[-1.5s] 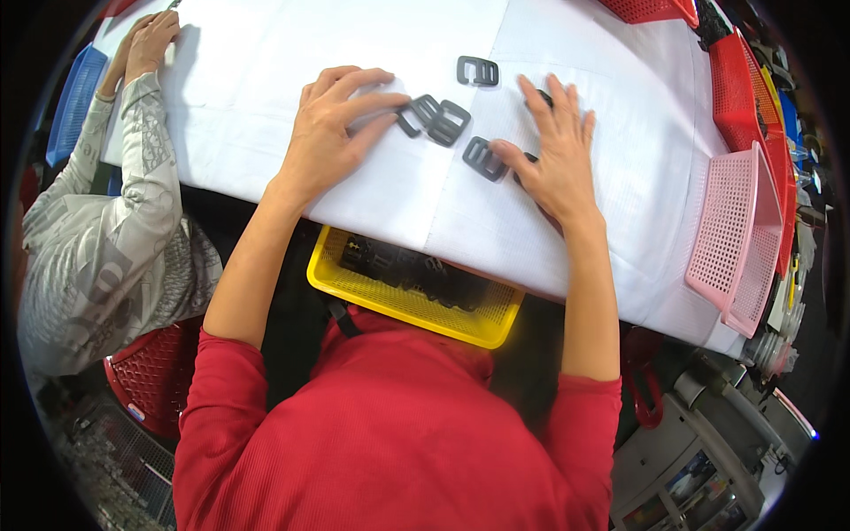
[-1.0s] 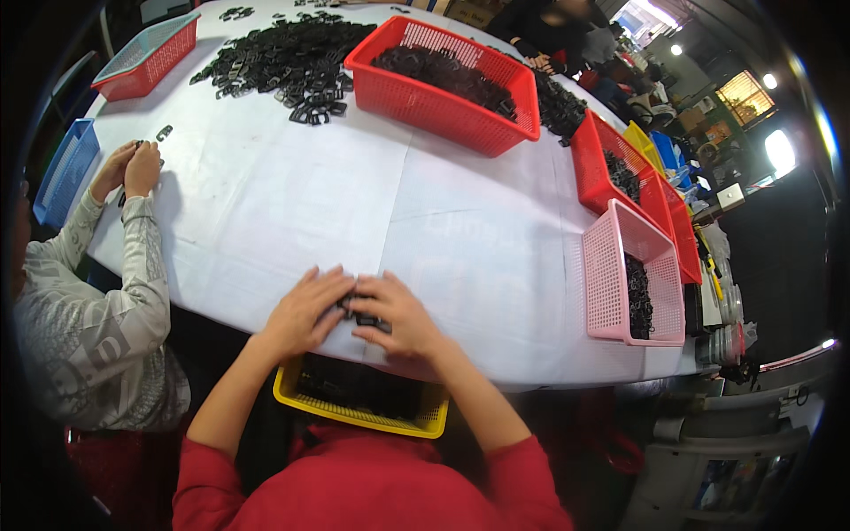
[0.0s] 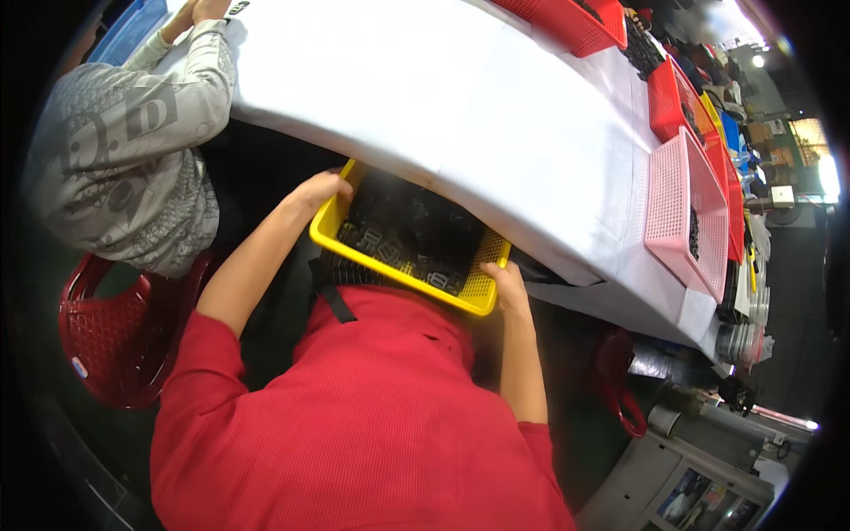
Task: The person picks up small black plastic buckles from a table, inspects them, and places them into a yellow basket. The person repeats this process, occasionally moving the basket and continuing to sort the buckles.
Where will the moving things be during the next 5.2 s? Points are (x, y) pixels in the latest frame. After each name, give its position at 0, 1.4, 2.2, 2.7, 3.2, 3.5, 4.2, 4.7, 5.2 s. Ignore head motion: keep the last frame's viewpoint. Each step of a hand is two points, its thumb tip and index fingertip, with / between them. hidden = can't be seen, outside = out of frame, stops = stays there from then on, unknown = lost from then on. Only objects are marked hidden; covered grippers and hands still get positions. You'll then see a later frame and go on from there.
yellow plastic basket: (409, 242) (676, 19) outside (623, 106) (615, 145) stops
heap of black buckles: hidden hidden hidden hidden hidden hidden outside outside (455, 33)
left hand: (345, 196)/(352, 189) (476, 50)/(484, 45) (473, 58)/(482, 57) (457, 40)/(466, 39) (441, 33)/(449, 31) (393, 2)/outside outside outside (442, 10)/(444, 4)
right hand: (479, 264)/(475, 260) (734, 58)/(728, 53) outside (713, 152)/(703, 143) (615, 74)/(622, 49) (416, 5)/outside outside outside (454, 16)/(461, 10)

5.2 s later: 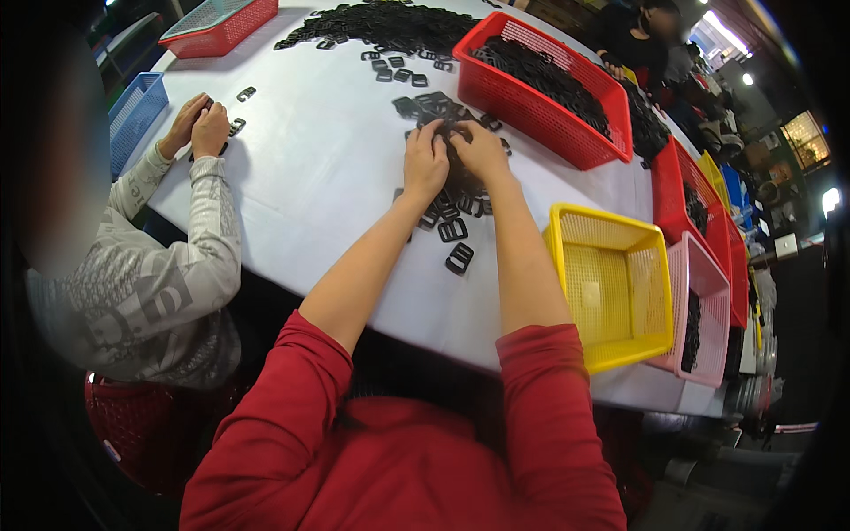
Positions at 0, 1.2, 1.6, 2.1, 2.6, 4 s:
yellow plastic basket: (607, 288) (426, 372) (244, 470) (410, 395) (430, 407) (430, 407)
heap of black buckles: (452, 166) (469, 214) stops
left hand: (437, 137)/(439, 126) (247, 432)/(187, 357) outside/(170, 506) (332, 380)/(339, 342) (380, 309)/(394, 288) (479, 273)/(487, 256)
right hand: (450, 139)/(457, 127) (579, 390)/(586, 365) (329, 416)/(332, 400) (494, 394)/(490, 388) (516, 362)/(527, 341) (494, 279)/(496, 261)

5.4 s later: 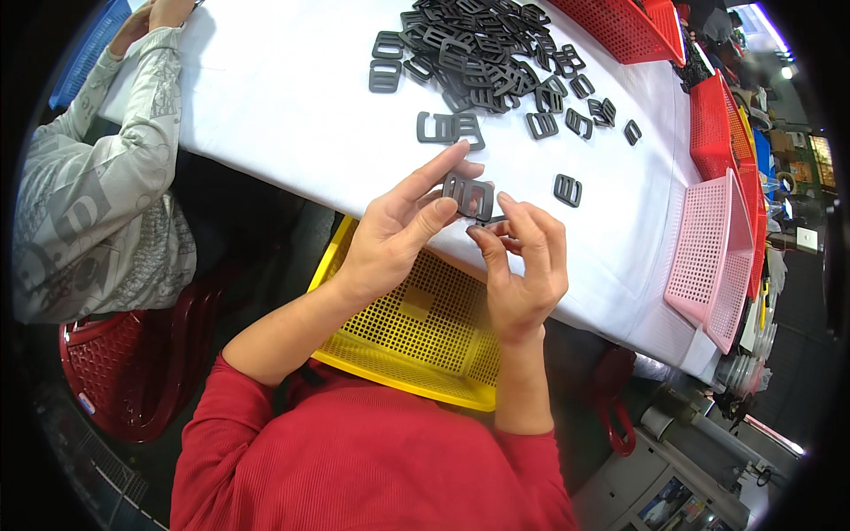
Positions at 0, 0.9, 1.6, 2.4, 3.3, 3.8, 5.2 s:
black plastic buckle: (567, 190) (567, 190) (567, 190) (567, 190) (564, 190) (511, 215) hidden
black plastic buckle: hidden (539, 219) (541, 217) (543, 213) (538, 214) (512, 234) hidden
black plastic buckle: (436, 127) (434, 130) (417, 161) (425, 161) (425, 157) (426, 163) hidden
black plastic buckle: hidden hidden (463, 125) (498, 180) (498, 180) (498, 180) hidden
left hand: (450, 201)/(460, 147) (419, 147)/(433, 111) (379, 131)/(384, 123) (417, 161)/(433, 143) (433, 121)/(440, 109) (425, 188)/(457, 143) (448, 197)/(468, 173)
right hand: (475, 228)/(495, 199) (551, 230)/(556, 234) (481, 151)/(479, 130) (487, 252)/(500, 230) (547, 210)/(571, 185) (568, 238)/(563, 213) (520, 221)/(538, 189)

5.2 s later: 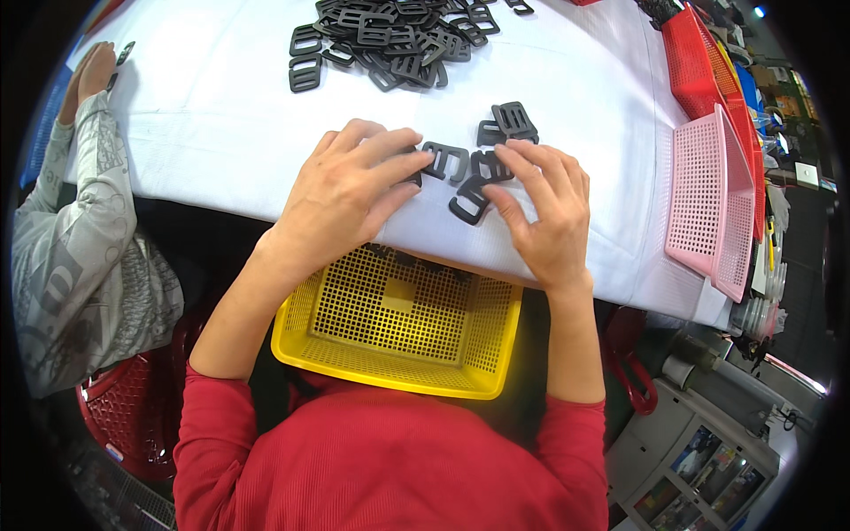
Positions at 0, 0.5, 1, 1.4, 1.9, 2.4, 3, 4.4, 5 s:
black plastic buckle: (470, 200) (496, 221) (495, 222) (495, 222) (495, 222) (495, 222) (495, 222) hidden hidden
black plastic buckle: (491, 165) (492, 168) (467, 192) (476, 181) (476, 181) (476, 181) (476, 181) hidden hidden
black plastic buckle: (445, 162) (455, 164) (438, 177) (430, 175) (421, 172) (421, 172) (421, 172) hidden hidden
black plastic buckle: (511, 117) (511, 117) (511, 117) (513, 101) (567, 124) (567, 124) (500, 129) hidden hidden
black plastic buckle: hidden (521, 153) (521, 153) (521, 153) (521, 152) (534, 176) (508, 209) hidden hidden
left hand: (400, 184)/(417, 154) (435, 177)/(451, 148) (450, 150)/(461, 129) (469, 143)/(481, 125) (484, 119)/(523, 112) (494, 94)/(494, 84) (276, 93)/(300, 88) (452, 138)/(480, 98) (416, 167)/(434, 139)
right hand: (487, 195)/(500, 156) (508, 212)/(514, 194) (477, 204)/(483, 184) (518, 114)/(524, 95) (515, 174)/(526, 154) (563, 135)/(576, 109) (475, 172)/(484, 109) (476, 231)/(476, 197) (459, 188)/(472, 162)

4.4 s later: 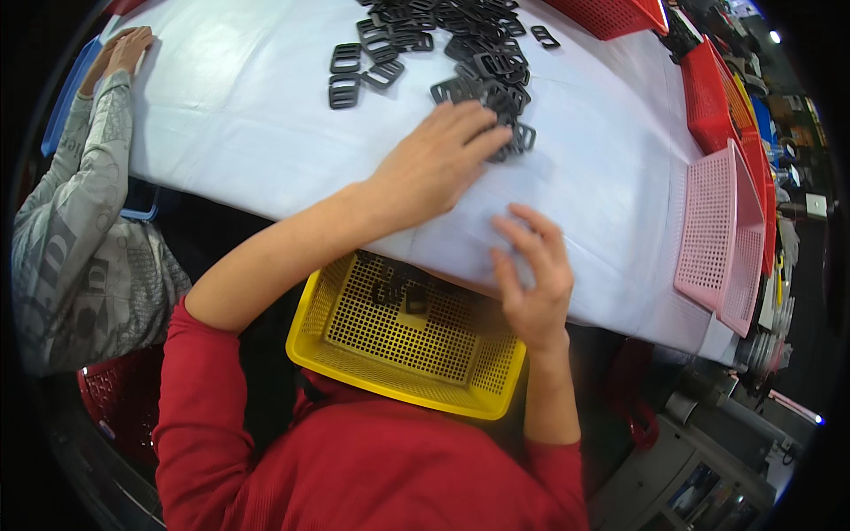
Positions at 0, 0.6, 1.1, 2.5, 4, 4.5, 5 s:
black plastic buckle: hidden (459, 180) (428, 244) stops
black plastic buckle: hidden (479, 195) (485, 239) (485, 239) (486, 239) (470, 251) (455, 262)
black plastic buckle: hidden hidden hidden (473, 130) (391, 160) stops
black plastic buckle: hidden hidden hidden (503, 130) (459, 150) stops
left hand: (475, 166)/(503, 128) (440, 192)/(458, 165) (453, 184)/(446, 163) (461, 141)/(477, 121) (379, 141)/(387, 130) (313, 164)/(332, 146) (331, 165)/(359, 138)
right hand: (493, 256)/(495, 224) (479, 214)/(493, 191) (504, 175)/(516, 144) (504, 153)/(506, 126) (499, 253)/(503, 227) (502, 249)/(502, 219) (482, 256)/(486, 220)

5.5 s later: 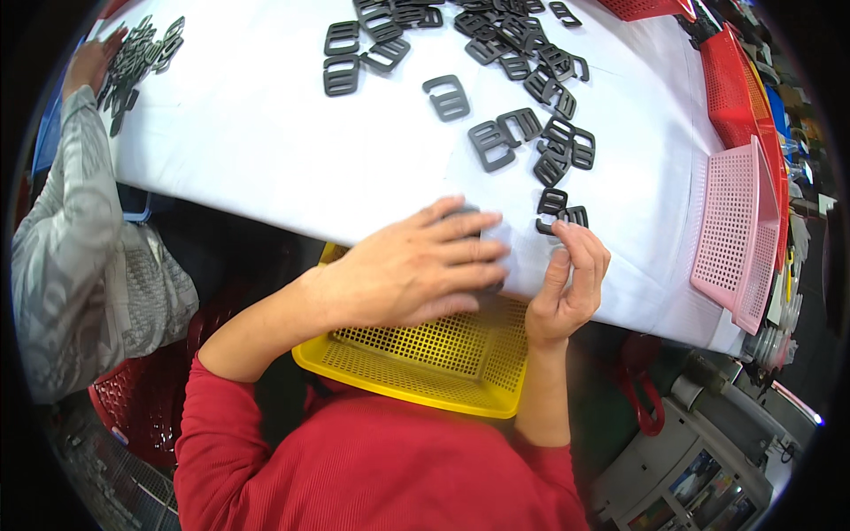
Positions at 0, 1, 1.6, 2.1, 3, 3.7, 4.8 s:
black plastic buckle: (574, 218) (565, 225) (571, 266) (572, 267) (578, 260) hidden hidden
black plastic buckle: (550, 166) (550, 166) (550, 166) (550, 166) (550, 166) (554, 164) (489, 211)
black plastic buckle: (582, 149) (582, 149) (582, 149) (582, 149) (582, 149) (583, 147) (518, 199)
left hand: (467, 305)/(501, 269) (396, 173)/(428, 124) (367, 125)/(398, 100) (377, 133)/(406, 108) (535, 299)/(568, 267) (549, 138)/(569, 120) (360, 72)/(352, 34)
right hand: (560, 248)/(559, 226) (546, 238)/(567, 203) (562, 241)/(576, 215) (587, 231)/(608, 200) (604, 153)/(598, 126) (560, 189)/(563, 168) (517, 114)/(536, 73)

